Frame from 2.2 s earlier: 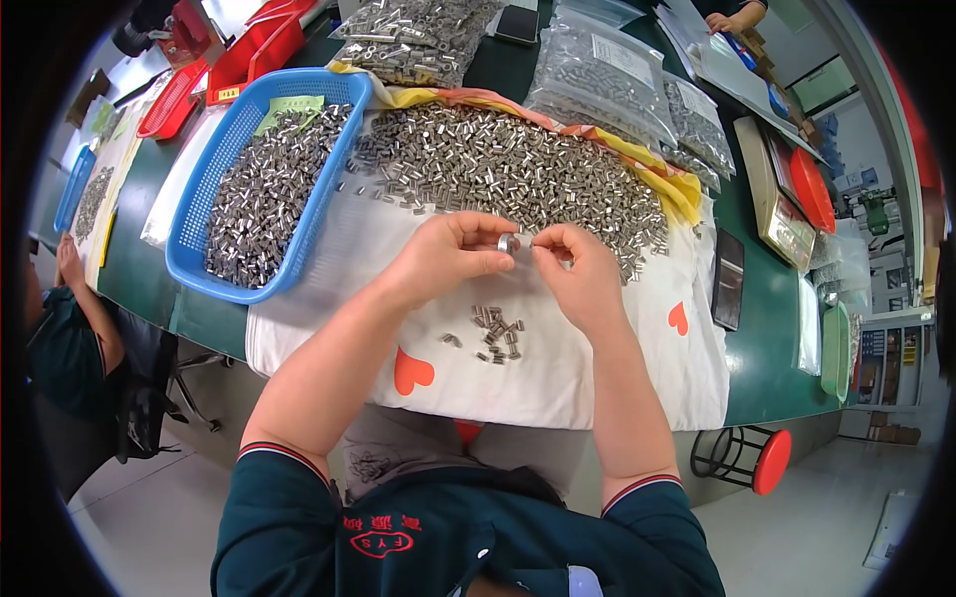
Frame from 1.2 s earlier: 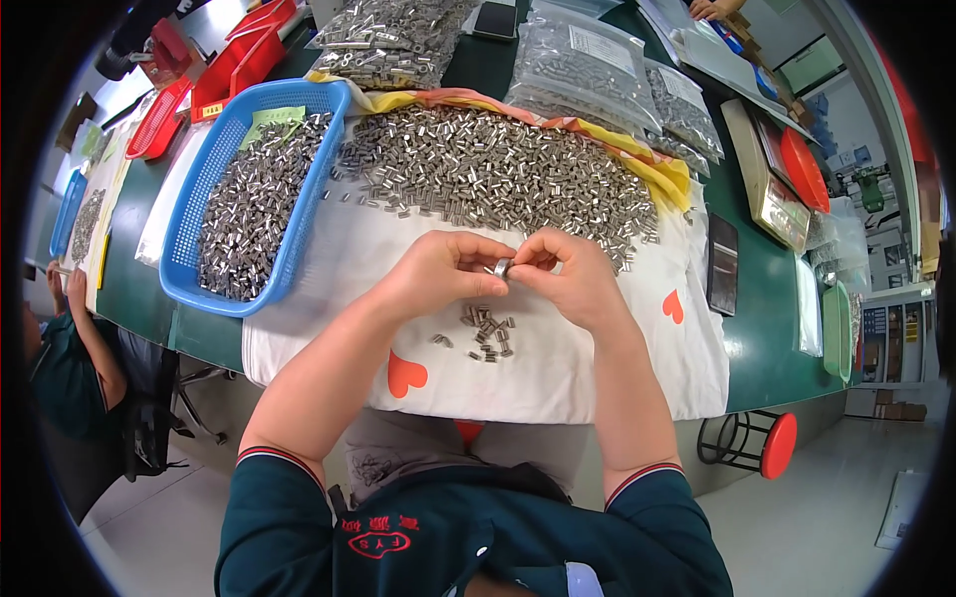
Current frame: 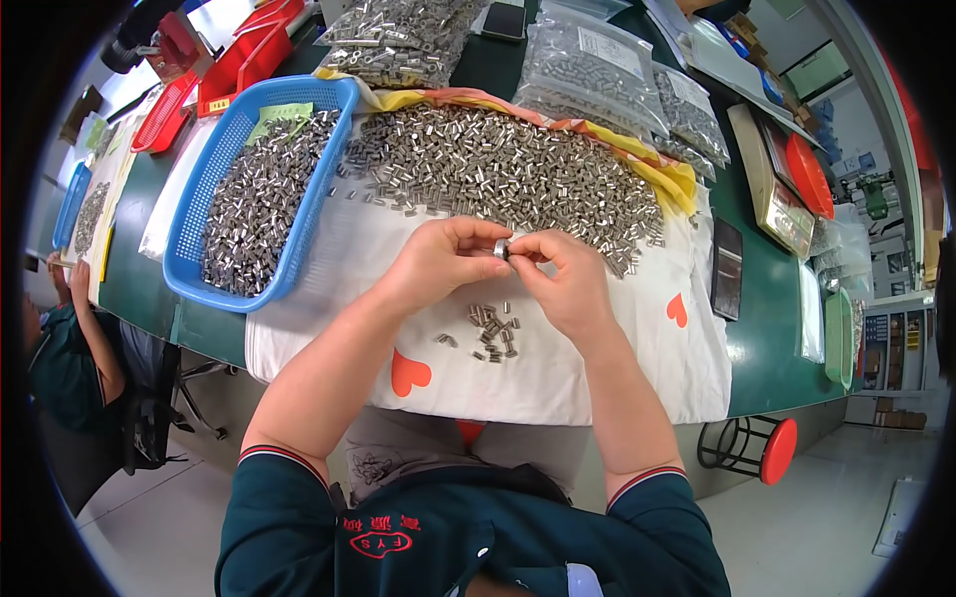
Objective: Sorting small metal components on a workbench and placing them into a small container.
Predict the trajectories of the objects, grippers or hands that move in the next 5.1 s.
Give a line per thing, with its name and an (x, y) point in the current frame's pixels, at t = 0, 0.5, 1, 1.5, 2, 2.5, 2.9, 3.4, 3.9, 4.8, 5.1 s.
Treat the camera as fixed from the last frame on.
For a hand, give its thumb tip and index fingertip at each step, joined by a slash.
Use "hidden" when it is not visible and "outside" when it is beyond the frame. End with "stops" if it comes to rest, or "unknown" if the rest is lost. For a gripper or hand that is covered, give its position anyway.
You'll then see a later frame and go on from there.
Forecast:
round steel ring gauge: (500, 249) (502, 250) (504, 265) (524, 295) (494, 251) (491, 260) (503, 294) (471, 272) (453, 231) (475, 257) (494, 286)
left hand: (499, 268)/(506, 234) (500, 267)/(506, 235) (506, 283)/(513, 252) (515, 322)/(529, 287) (493, 267)/(502, 234) (494, 276)/(502, 245) (495, 310)/(509, 279) (465, 288)/(480, 258) (451, 243)/(464, 214) (477, 275)/(487, 242) (490, 303)/(501, 275)
right hand: (521, 259)/(520, 249) (522, 260)/(520, 250) (524, 269)/(526, 260) (539, 241)/(544, 242) (513, 263)/(513, 255) (514, 272)/(516, 264) (554, 244)/(555, 241) (527, 245)/(525, 246) (484, 245)/(483, 236) (504, 271)/(501, 260) (563, 226)/(562, 222)

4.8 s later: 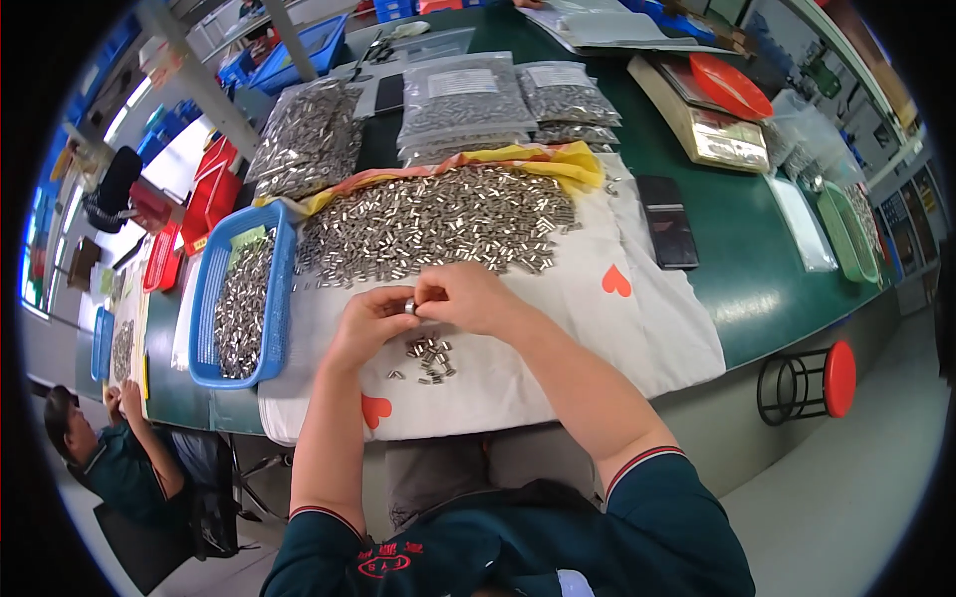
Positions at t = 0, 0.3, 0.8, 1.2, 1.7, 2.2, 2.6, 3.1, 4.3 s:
round steel ring gauge: (411, 307) (431, 326) (438, 338) (436, 326) (427, 313) (413, 308) (413, 302) (416, 301) (444, 314)
left hand: (415, 322)/(418, 292) (431, 341)/(434, 315) (440, 353)/(446, 325) (436, 341)/(443, 315) (424, 330)/(429, 300) (410, 323)/(413, 291) (410, 316)/(413, 286) (417, 313)/(417, 285) (442, 334)/(450, 306)
right hand: (426, 311)/(424, 303) (470, 254)/(472, 251) (463, 275)/(464, 277) (459, 276)/(459, 274) (433, 287)/(434, 281) (428, 288)/(428, 282) (425, 305)/(424, 297) (425, 302)/(429, 297) (458, 278)/(458, 275)

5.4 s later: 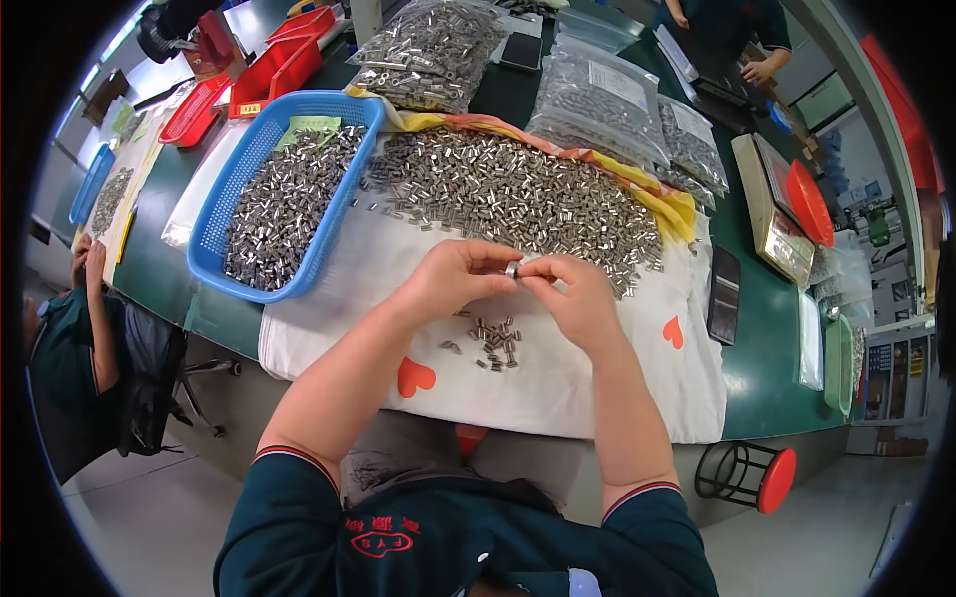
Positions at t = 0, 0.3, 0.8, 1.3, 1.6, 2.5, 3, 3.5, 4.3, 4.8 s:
round steel ring gauge: (512, 270) (516, 292) (522, 294) (526, 265) (535, 262) hidden hidden hidden (539, 263) (535, 258)
left hand: (511, 286)/(517, 258) (510, 305)/(521, 279) (515, 310)/(529, 282) (521, 282)/(526, 253) (526, 280)/(528, 251) (530, 330)/(544, 300) (530, 333)/(547, 304) (531, 333)/(548, 305) (532, 282)/(539, 256) (529, 275)/(534, 250)
right hand: (529, 281)/(532, 274) (546, 276)/(547, 265) (556, 267)/(560, 266) (538, 276)/(538, 269) (538, 274)/(541, 269) (574, 271)/(579, 265) (574, 264)/(578, 259) (577, 259)/(580, 254) (550, 271)/(549, 260) (543, 267)/(542, 263)

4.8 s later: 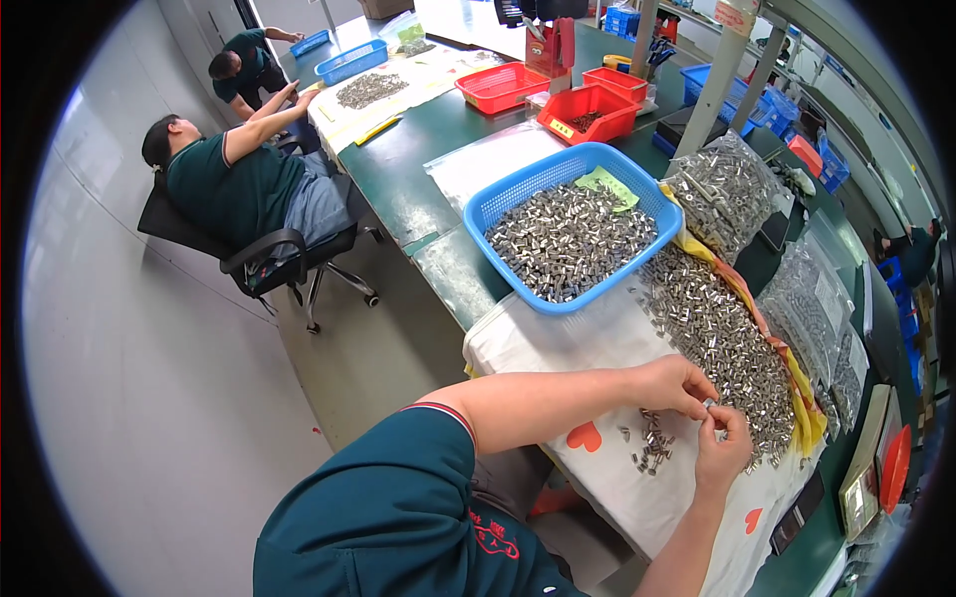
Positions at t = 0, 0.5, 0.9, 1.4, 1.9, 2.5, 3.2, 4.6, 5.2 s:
round steel ring gauge: (708, 404) (689, 424) (674, 450) (687, 419) (692, 406) (689, 405) (682, 432) (687, 412) (683, 424)
left hand: (698, 414)/(709, 398) (675, 436)/(691, 420) (661, 459)/(682, 447) (678, 429)/(694, 416) (687, 414)/(698, 398) (683, 417)/(695, 399) (671, 443)/(687, 430) (682, 422)/(695, 403) (672, 437)/(689, 423)

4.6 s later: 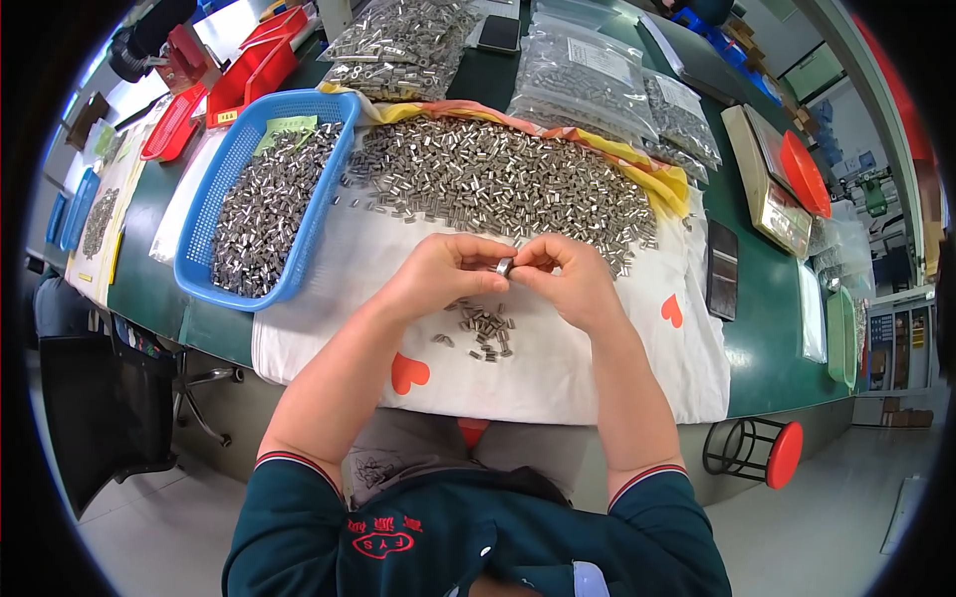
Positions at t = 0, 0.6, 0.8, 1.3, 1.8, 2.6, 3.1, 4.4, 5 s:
round steel ring gauge: (503, 267) (510, 281) (502, 256) (501, 257) (514, 304) (501, 257) (506, 277) (502, 256) (517, 301)
left hand: (503, 282)/(509, 251) (506, 302)/(517, 274) (501, 275)/(506, 249) (500, 272)/(502, 243) (510, 323)/(519, 294) (501, 271)/(504, 243) (507, 296)/(513, 266) (500, 273)/(502, 242) (511, 320)/(522, 287)
right hand: (517, 274)/(521, 265) (543, 253)/(540, 246) (532, 259)/(532, 251) (516, 267)/(515, 259) (534, 246)/(532, 238) (516, 266)/(516, 260) (528, 276)/(529, 265) (516, 265)/(517, 258) (539, 238)/(540, 230)

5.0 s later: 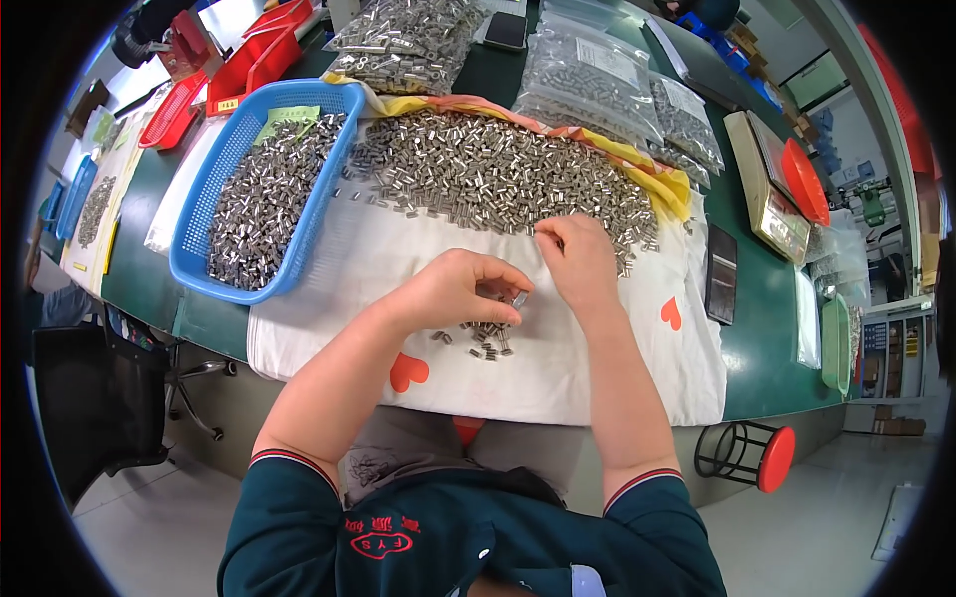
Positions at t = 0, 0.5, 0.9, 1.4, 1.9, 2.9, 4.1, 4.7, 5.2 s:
round steel ring gauge: (520, 300) (516, 274) (504, 252) (508, 259) (519, 291) (504, 252) (527, 252) (526, 246) (540, 249)
left hand: (513, 318)/(525, 286) (512, 294)/(526, 266) (504, 266)/(508, 237) (507, 274)/(511, 245) (511, 315)/(523, 286) (504, 269)/(507, 241) (524, 275)/(529, 244) (522, 269)/(529, 235) (531, 269)/(538, 239)
right hand: (542, 237)/(544, 229) (531, 256)/(530, 250) (520, 262)/(520, 256) (524, 266)/(525, 258) (538, 237)/(541, 238) (522, 266)/(522, 258) (562, 252)/(567, 250) (555, 248)/(560, 247) (547, 254)/(547, 246)

